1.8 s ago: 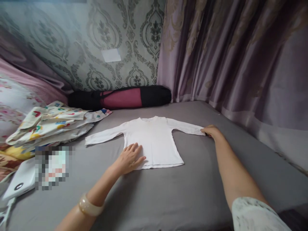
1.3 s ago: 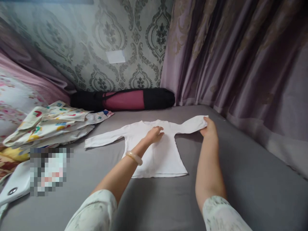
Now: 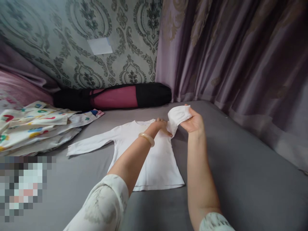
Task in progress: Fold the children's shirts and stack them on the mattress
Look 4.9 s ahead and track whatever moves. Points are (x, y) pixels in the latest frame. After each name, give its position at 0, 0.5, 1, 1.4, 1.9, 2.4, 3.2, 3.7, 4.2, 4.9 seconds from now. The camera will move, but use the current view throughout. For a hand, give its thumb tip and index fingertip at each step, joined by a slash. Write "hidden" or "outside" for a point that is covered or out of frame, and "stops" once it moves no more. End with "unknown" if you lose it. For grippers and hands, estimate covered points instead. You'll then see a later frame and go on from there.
white long-sleeved children's shirt: (149, 154) (145, 155) (146, 154) (146, 153) (145, 153) (145, 154) (145, 154) (144, 154) (142, 155) (141, 154)
left hand: (172, 138)/(168, 123) (140, 123)/(140, 127) (139, 129)/(139, 123) (135, 130)/(137, 127) (133, 132)/(137, 129) (132, 131)/(138, 129) (134, 131)/(136, 129) (132, 130)/(131, 125) (126, 128)/(125, 125) (122, 129)/(126, 127)
right hand: (186, 107)/(187, 104) (161, 109)/(159, 106) (165, 116)/(162, 115) (162, 126)/(162, 122) (155, 129)/(159, 122) (155, 129)/(160, 123) (148, 127)/(150, 122) unknown

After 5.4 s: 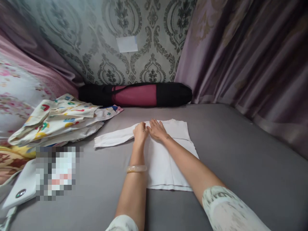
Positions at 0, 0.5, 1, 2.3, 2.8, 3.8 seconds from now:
left hand: (144, 127)/(146, 125) (154, 127)/(155, 124) (161, 131)/(159, 126) (160, 141)/(155, 131) (155, 175)/(153, 157) (164, 183)/(163, 168)
right hand: (148, 127)/(150, 122) (168, 121)/(170, 117) (168, 126)/(170, 121) (185, 155)/(183, 143) (200, 178)/(191, 160) (170, 175)/(166, 159)

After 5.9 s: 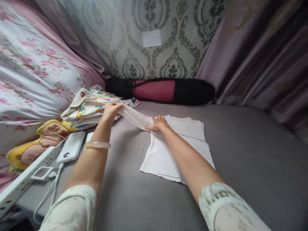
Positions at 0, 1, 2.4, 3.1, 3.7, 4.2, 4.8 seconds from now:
left hand: (124, 106)/(122, 107) (153, 115)/(154, 112) (176, 124)/(176, 119) (172, 124)/(165, 118) (168, 123)/(161, 119) (167, 123)/(159, 119) (170, 122)/(167, 118)
right hand: (146, 129)/(153, 118) (182, 120)/(181, 118) (179, 125)/(177, 119) (180, 126)/(182, 119) (188, 124)/(191, 120) (190, 125)/(195, 122) (188, 123)/(190, 119)

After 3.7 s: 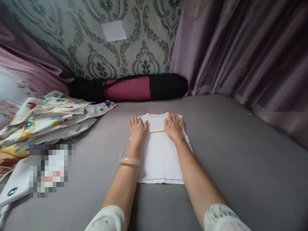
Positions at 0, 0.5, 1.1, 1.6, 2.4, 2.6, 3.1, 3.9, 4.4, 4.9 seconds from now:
left hand: (147, 122)/(140, 119) (146, 123)/(138, 119) (149, 120)/(146, 116) (156, 121)/(151, 115) (150, 127)/(147, 120) (155, 136)/(153, 126) (145, 152)/(147, 139) (129, 174)/(122, 176) (127, 173)/(130, 165) (124, 179)/(129, 170)
right hand: (167, 120)/(170, 114) (170, 120)/(174, 116) (167, 119)/(169, 114) (163, 121)/(165, 114) (167, 124)/(167, 116) (162, 132)/(160, 124) (171, 149)/(167, 138) (204, 186)/(195, 174) (207, 183)/(194, 177) (202, 180)/(192, 176)

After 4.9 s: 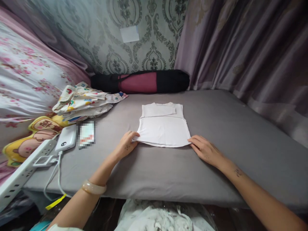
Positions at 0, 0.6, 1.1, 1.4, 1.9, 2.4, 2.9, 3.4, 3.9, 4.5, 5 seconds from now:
white long-sleeved children's shirt: (163, 126) (163, 119) (165, 115) (164, 114) stops
left hand: (137, 142)/(140, 138) (138, 120)/(138, 122) (142, 106)/(144, 107) (144, 104)/(144, 106) (145, 102)/(144, 105) (145, 104)/(143, 107) (143, 115)/(141, 118) (144, 116)/(141, 120) (146, 114)/(143, 117) (144, 114)/(142, 116) (154, 112)/(154, 110)
right hand: (193, 144)/(186, 143) (193, 126)/(190, 125) (186, 108)/(185, 109) (184, 104)/(184, 107) (182, 104)/(184, 107) (181, 105)/(184, 108) (185, 113)/(185, 119) (181, 117)/(184, 119) (181, 113)/(182, 116) (181, 114)/(183, 118) (177, 109)/(175, 109)

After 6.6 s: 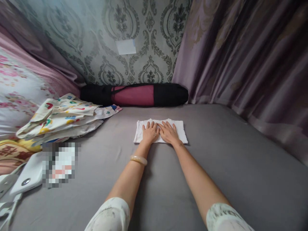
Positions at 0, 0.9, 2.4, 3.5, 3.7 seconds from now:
left hand: (159, 129)/(158, 124) (156, 128)/(154, 123) (149, 126)/(144, 123) stops
right hand: (161, 130)/(159, 124) (158, 130)/(156, 123) (170, 125)/(172, 121) unknown

